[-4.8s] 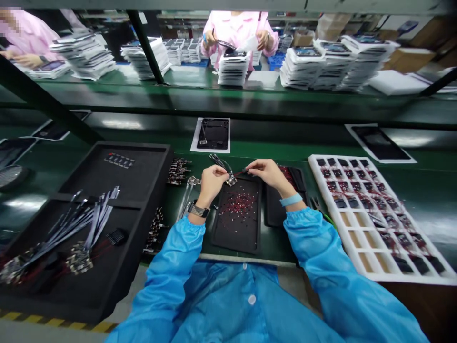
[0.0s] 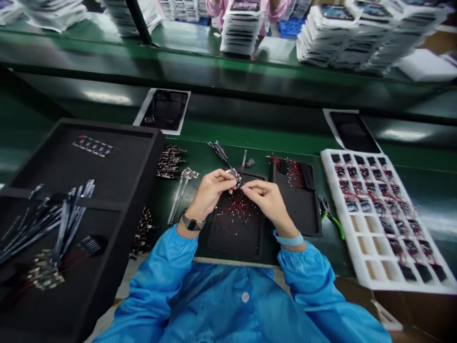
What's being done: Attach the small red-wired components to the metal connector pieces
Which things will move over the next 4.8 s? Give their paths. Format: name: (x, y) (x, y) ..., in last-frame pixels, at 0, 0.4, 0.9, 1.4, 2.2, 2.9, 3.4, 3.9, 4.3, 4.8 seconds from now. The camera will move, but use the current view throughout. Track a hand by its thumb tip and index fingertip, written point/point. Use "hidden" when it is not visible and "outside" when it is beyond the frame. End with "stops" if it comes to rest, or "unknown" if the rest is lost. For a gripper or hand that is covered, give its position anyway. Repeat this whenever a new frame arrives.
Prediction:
flex ribbon cable with metal connector board: (242, 170) (245, 174) (245, 179) (247, 184) (214, 163) (221, 178) (226, 205) (228, 209) (225, 213) (224, 217)
small black speaker with red wires: (250, 163) (242, 169) (251, 163) (249, 163) hidden hidden hidden hidden hidden hidden
tiny red-wired component: hidden hidden hidden hidden (230, 202) (243, 190) (245, 202) (239, 203) (238, 209) (239, 213)
left hand: (238, 182)/(231, 181) (242, 186)/(235, 184) (243, 189)/(234, 186) (243, 191)/(235, 190) (207, 170)/(203, 170) (215, 171)/(210, 164) (231, 191)/(231, 181) (239, 202)/(239, 198) (238, 205)/(239, 204) (240, 211)/(241, 210)
right hand: (242, 189)/(242, 192) (242, 191)/(241, 193) (241, 192)/(242, 197) (241, 197)/(242, 200) (233, 205)/(229, 208) (246, 192)/(243, 191) (248, 201)/(247, 204) (239, 206)/(241, 210) (237, 211)/(239, 214) (239, 217)/(240, 220)

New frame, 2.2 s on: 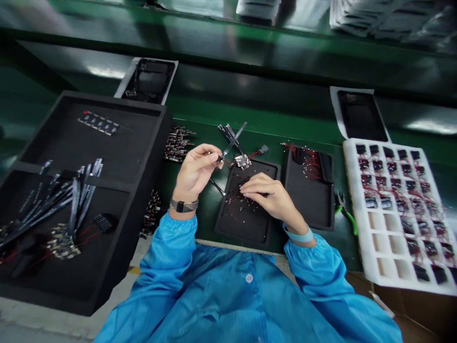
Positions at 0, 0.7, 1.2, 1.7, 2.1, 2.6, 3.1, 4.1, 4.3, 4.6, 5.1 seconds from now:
flex ribbon cable with metal connector board: (228, 147) (249, 163) (262, 190) (255, 197) (248, 201) (244, 205) (241, 202) (252, 205) (323, 218) hidden (377, 113)
tiny red-wired component: (241, 191) (257, 179) (258, 191) (251, 192) (249, 198) (250, 202) (249, 198) (250, 196) hidden hidden hidden
left hand: (220, 155)/(214, 155) (228, 157)/(222, 149) (244, 179)/(244, 168) (251, 191)/(251, 187) (249, 195)/(250, 193) (251, 200)/(252, 200) (249, 197)/(250, 196) (252, 197)/(251, 193) (258, 190)/(254, 188) (319, 150)/(336, 140) (329, 117)/(331, 119)
right hand: (244, 194)/(239, 196) (260, 181)/(256, 180) (261, 191)/(260, 193) (251, 196)/(252, 200) (249, 200)/(250, 203) (249, 207)/(250, 209) (248, 201)/(249, 204) (251, 198)/(248, 199) (283, 183)/(278, 181) (369, 168)/(361, 169) (359, 169)/(348, 170)

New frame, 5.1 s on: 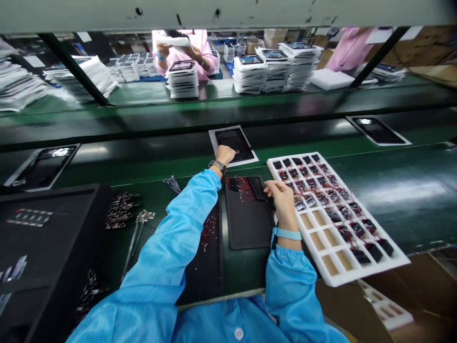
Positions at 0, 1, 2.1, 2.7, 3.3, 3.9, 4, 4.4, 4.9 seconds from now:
flex ribbon cable with metal connector board: (236, 152) (115, 172) stops
flex ribbon cable with metal connector board: hidden hidden (147, 229) (129, 210) (184, 197) (187, 198) (188, 199) (190, 199) (191, 203)
small black speaker with red wires: hidden (254, 191) (243, 200) (192, 205) (183, 201) (186, 191) (187, 191) (188, 191) hidden
left hand: (238, 151)/(239, 152) (194, 188)/(196, 187) (146, 219)/(148, 216) (117, 215)/(109, 210) (177, 209)/(176, 206) (179, 210)/(176, 207) (179, 210)/(175, 208) (184, 212)/(177, 211) (183, 215)/(181, 207)
right hand: (267, 183)/(265, 184) (251, 196)/(260, 197) (245, 191)/(248, 197) (196, 203)/(197, 201) (181, 215)/(186, 216) (180, 215)/(184, 217) (182, 215)/(185, 217) (186, 215)/(189, 219) (182, 218)/(188, 219)

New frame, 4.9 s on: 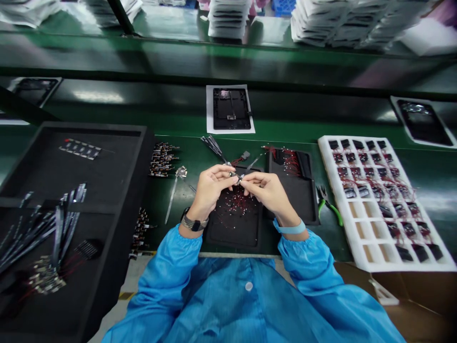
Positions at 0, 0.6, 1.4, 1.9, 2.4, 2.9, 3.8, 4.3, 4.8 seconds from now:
flex ribbon cable with metal connector board: (248, 169) (248, 172) (218, 151) (209, 165) (234, 193) (230, 197) stops
tiny red-wired component: hidden hidden (219, 196) (230, 182) (236, 186) (236, 194) (235, 196) stops
left hand: (240, 179)/(233, 171) (239, 181)/(233, 172) (195, 161)/(190, 156) (202, 160)/(194, 150) (234, 186)/(234, 179) (235, 194)/(236, 191) (234, 196)/(235, 194) (234, 196)/(235, 194) (236, 200)/(236, 197)
right hand: (240, 182)/(240, 184) (239, 185)/(239, 186) (219, 197)/(218, 197) (232, 184)/(230, 184) (237, 188)/(238, 190) (236, 195)/(237, 198) (236, 199)/(237, 201) stops

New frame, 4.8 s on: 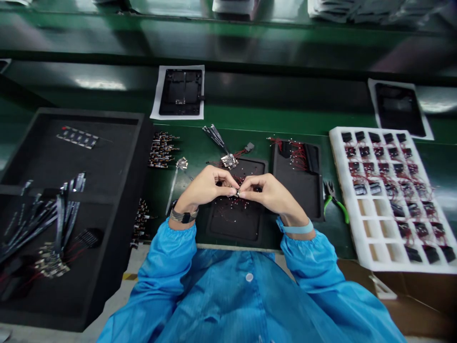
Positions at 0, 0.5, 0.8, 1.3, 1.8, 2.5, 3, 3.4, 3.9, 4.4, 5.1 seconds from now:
flex ribbon cable with metal connector board: (232, 193) (231, 190) (245, 129) (312, 116) (364, 105) stops
left hand: (237, 194)/(238, 191) (234, 182)/(232, 173) (288, 130)/(295, 128) unknown
right hand: (238, 194)/(240, 197) (272, 170)/(267, 169) (293, 163)/(290, 169) (282, 181)/(278, 175) (283, 179)/(282, 180) outside/(431, 160) (333, 146)/(325, 147) (316, 144)/(310, 147) (327, 126)/(320, 141) (344, 121)/(314, 137) (300, 141)/(296, 151)

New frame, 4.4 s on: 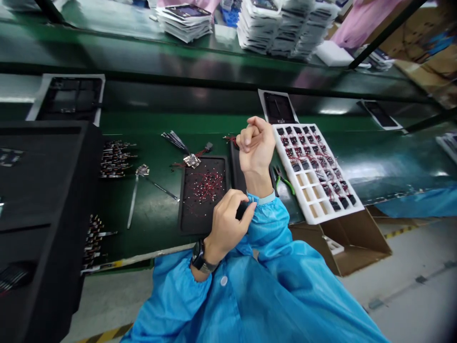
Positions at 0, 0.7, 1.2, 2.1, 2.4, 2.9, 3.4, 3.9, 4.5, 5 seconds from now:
flex ribbon cable with metal connector board: (135, 194) (135, 194) (135, 194) (142, 173) (143, 173) (135, 189) (186, 128) (207, 142) (212, 147) (215, 154)
small black speaker with red wires: hidden hidden hidden (252, 141) (252, 142) (239, 145) (208, 154) (208, 159) stops
left hand: (252, 204)/(249, 205) (212, 190)/(213, 190) (154, 186)/(151, 186) (143, 175)/(139, 169) (142, 175)/(138, 169) (128, 170)/(124, 159) (160, 143)/(149, 131) (205, 157)/(199, 157) (207, 159)/(203, 158) (210, 161)/(208, 161)
right hand: (259, 108)/(247, 123) (241, 130)/(241, 139) (247, 146)/(248, 145) (246, 140)/(247, 138) (250, 132)/(250, 136) (239, 138)/(239, 139) (216, 154)/(216, 158) (212, 158)/(212, 160) (208, 163)/(209, 168) (208, 168)/(212, 175)

